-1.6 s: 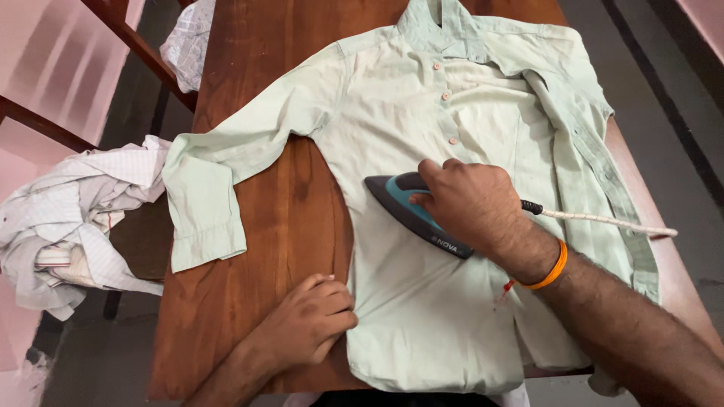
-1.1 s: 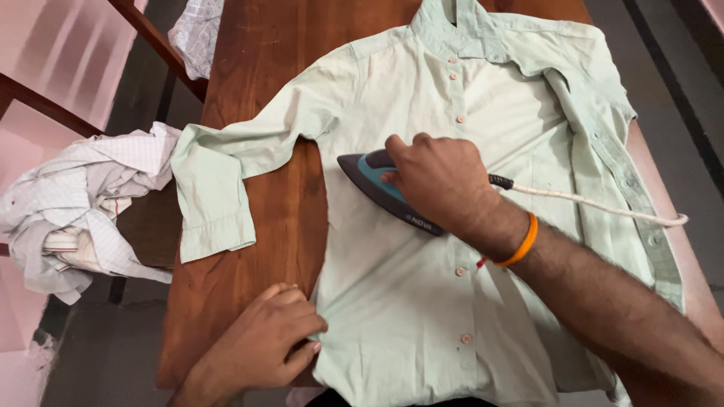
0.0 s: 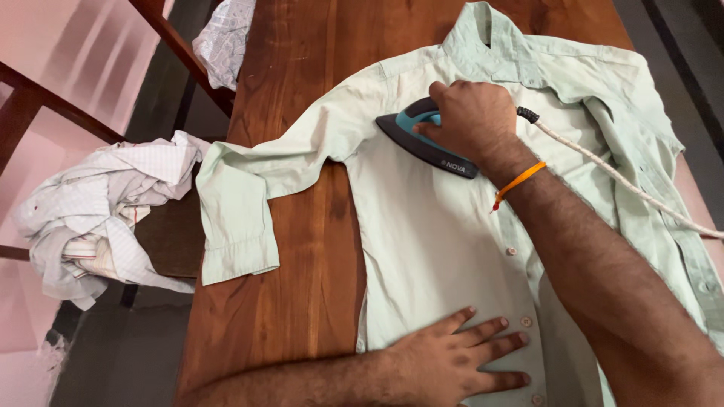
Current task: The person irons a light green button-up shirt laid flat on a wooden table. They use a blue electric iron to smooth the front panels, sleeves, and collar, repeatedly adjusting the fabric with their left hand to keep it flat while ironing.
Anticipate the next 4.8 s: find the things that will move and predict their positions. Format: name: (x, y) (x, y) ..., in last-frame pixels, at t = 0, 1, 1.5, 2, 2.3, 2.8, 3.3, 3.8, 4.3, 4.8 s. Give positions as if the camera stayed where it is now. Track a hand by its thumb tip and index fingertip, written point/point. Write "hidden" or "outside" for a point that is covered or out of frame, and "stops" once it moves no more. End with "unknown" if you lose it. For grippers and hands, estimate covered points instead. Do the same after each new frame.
blue and black electric iron: (436, 137) (422, 216) (425, 192) (434, 141) (435, 153) (422, 219) (424, 200) (439, 140) (426, 187) (426, 245)
right hand: (417, 131)/(444, 110) (401, 222)/(429, 190) (405, 190)/(435, 165) (412, 139)/(441, 114) (414, 150)/(441, 126) (403, 221)/(432, 192) (404, 202)/(433, 174) (419, 138)/(449, 112) (407, 188)/(435, 160) (405, 254)/(437, 222)

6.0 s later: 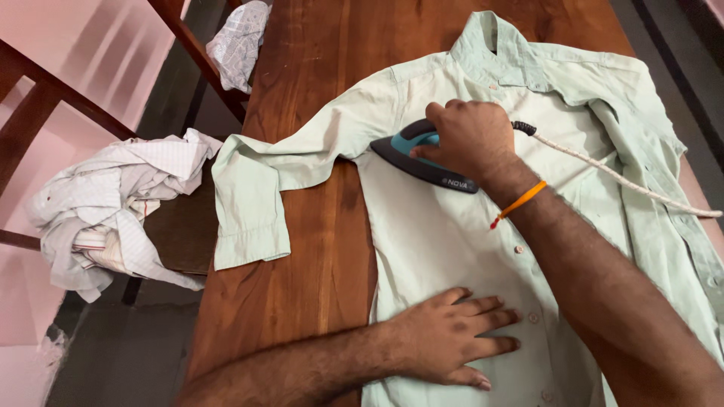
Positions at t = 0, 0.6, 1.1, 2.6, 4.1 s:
blue and black electric iron: (433, 155) (427, 215) (436, 220) (434, 207) (439, 188)
light green button-up shirt: (507, 215) (507, 215) (507, 215) (494, 211) (495, 205)
left hand: (488, 388)/(512, 345) (464, 331)/(476, 289) (396, 160)/(392, 134) (378, 130)/(367, 116) (368, 164)/(376, 146)
right hand: (414, 156)/(440, 130) (430, 218)/(441, 195) (418, 230)/(443, 198) (416, 217)/(440, 183) (415, 191)/(444, 163)

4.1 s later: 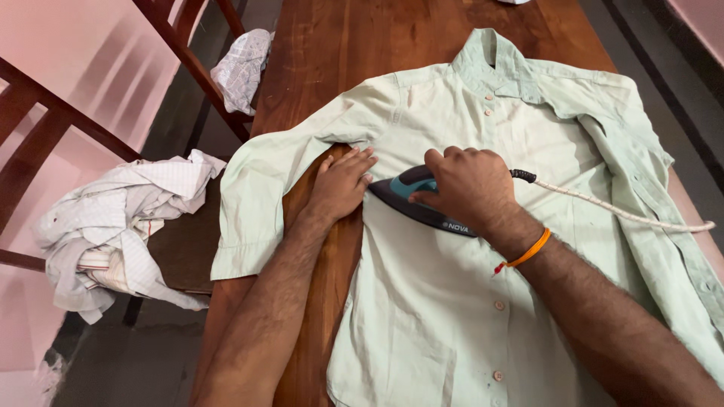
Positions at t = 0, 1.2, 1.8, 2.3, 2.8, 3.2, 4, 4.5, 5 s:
blue and black electric iron: (436, 199) (431, 232) (441, 184) stops
light green button-up shirt: (492, 218) (492, 218) (492, 218) (492, 218) (487, 201) (483, 187) (488, 193) (488, 181) (487, 175)
left hand: (368, 177)/(375, 160) (374, 178)/(372, 157) (379, 186)/(371, 157) (383, 187)/(370, 154) (378, 178)/(364, 144) (378, 160)/(364, 128) (380, 157)/(366, 134) (381, 154)/(364, 123) (378, 151)/(364, 120)
right hand: (413, 202)/(440, 175) (411, 242)/(437, 208) (436, 270)/(432, 268) (520, 236)/(521, 230) (497, 195)/(487, 153) (493, 174)/(482, 136) (494, 151)/(496, 122) (468, 133)/(482, 98) (472, 125)/(483, 95)

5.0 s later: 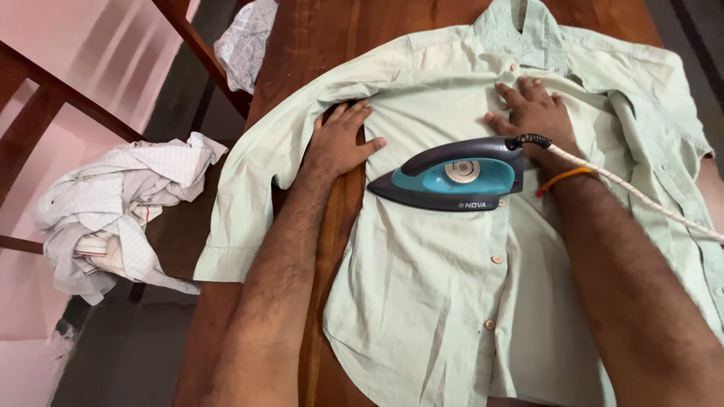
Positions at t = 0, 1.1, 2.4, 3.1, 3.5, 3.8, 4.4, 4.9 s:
blue and black electric iron: (451, 177) (451, 177) (442, 171) (434, 258) (434, 242) (432, 238) (431, 276) (437, 226)
light green button-up shirt: (503, 173) (494, 185) (499, 208) stops
left hand: (384, 142)/(369, 107) (378, 229)/(355, 175) (487, 402)/(500, 327) outside/(522, 388) outside/(524, 393) outside/(526, 398) outside/(523, 392) outside/(521, 389)
right hand: (488, 116)/(502, 82) (497, 236)/(511, 233) (424, 169)/(449, 143) (420, 264)/(450, 233) (418, 247)/(446, 217) (415, 243)/(445, 210) (417, 283)/(449, 248) (415, 226)/(446, 196)

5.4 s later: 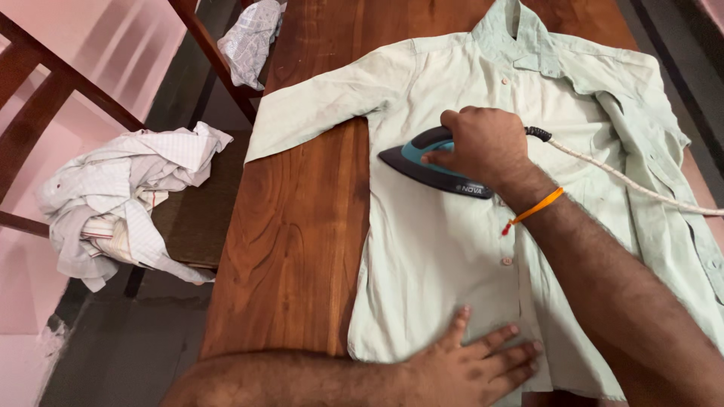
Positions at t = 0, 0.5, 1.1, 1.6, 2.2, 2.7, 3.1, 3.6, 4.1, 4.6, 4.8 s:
blue and black electric iron: (447, 162) (447, 220) (439, 223) (439, 206) (454, 259) (445, 197) (448, 164) (454, 232) (455, 163) (463, 104) (466, 96)
left hand: (498, 402)/(531, 365) (476, 391)/(497, 338) (407, 358)/(385, 292) (406, 347)/(380, 281) (396, 289)/(385, 261) (428, 328)/(422, 264) (453, 298)/(444, 255) (497, 365)/(525, 308) (506, 371)/(534, 308) (504, 350)/(538, 306) (500, 351)/(535, 309)
right hand: (427, 162)/(456, 138) (431, 224)/(459, 196) (421, 226)/(450, 198) (419, 207)/(450, 180) (428, 263)/(460, 233) (427, 198)/(455, 170) (428, 166)/(458, 141) (440, 242)/(465, 207) (437, 161)/(467, 139) (446, 101)/(477, 80) (447, 92)/(477, 72)

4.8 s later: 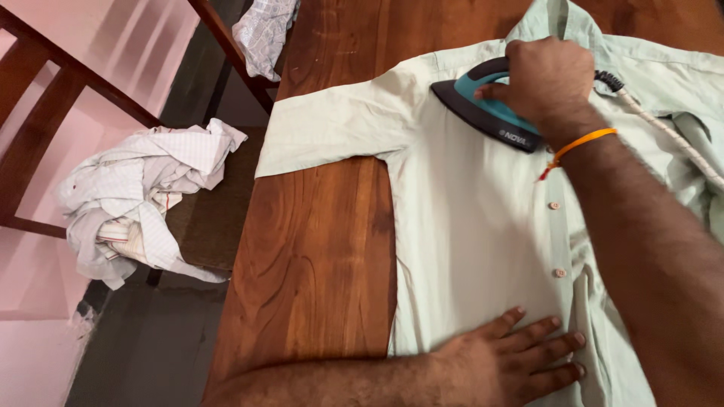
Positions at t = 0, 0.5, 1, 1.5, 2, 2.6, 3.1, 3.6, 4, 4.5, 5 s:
blue and black electric iron: (500, 104) (495, 134) (493, 165) (488, 129) (511, 101) (487, 159) (485, 224) (474, 179) (471, 240) (470, 210) (468, 206)
light green button-up shirt: (551, 203) (551, 203) (548, 213) (551, 214) (552, 211) (557, 218) (549, 221) stops
left hand: outside/(576, 371) outside/(572, 364) (374, 175)/(376, 151) (355, 161)/(353, 159) (356, 153)/(351, 148) (380, 151)/(375, 121) (387, 155)/(369, 115) (381, 152)/(367, 110) stops
right hand: (477, 99)/(516, 75) (475, 136)/(508, 112) (470, 172)/(504, 142) (465, 119)/(507, 99) (493, 84)/(535, 63) (463, 155)/(505, 130) (458, 229)/(498, 197) (449, 182)/(486, 148) (449, 252)/(485, 215) (445, 210)/(481, 181) (448, 209)/(484, 181)

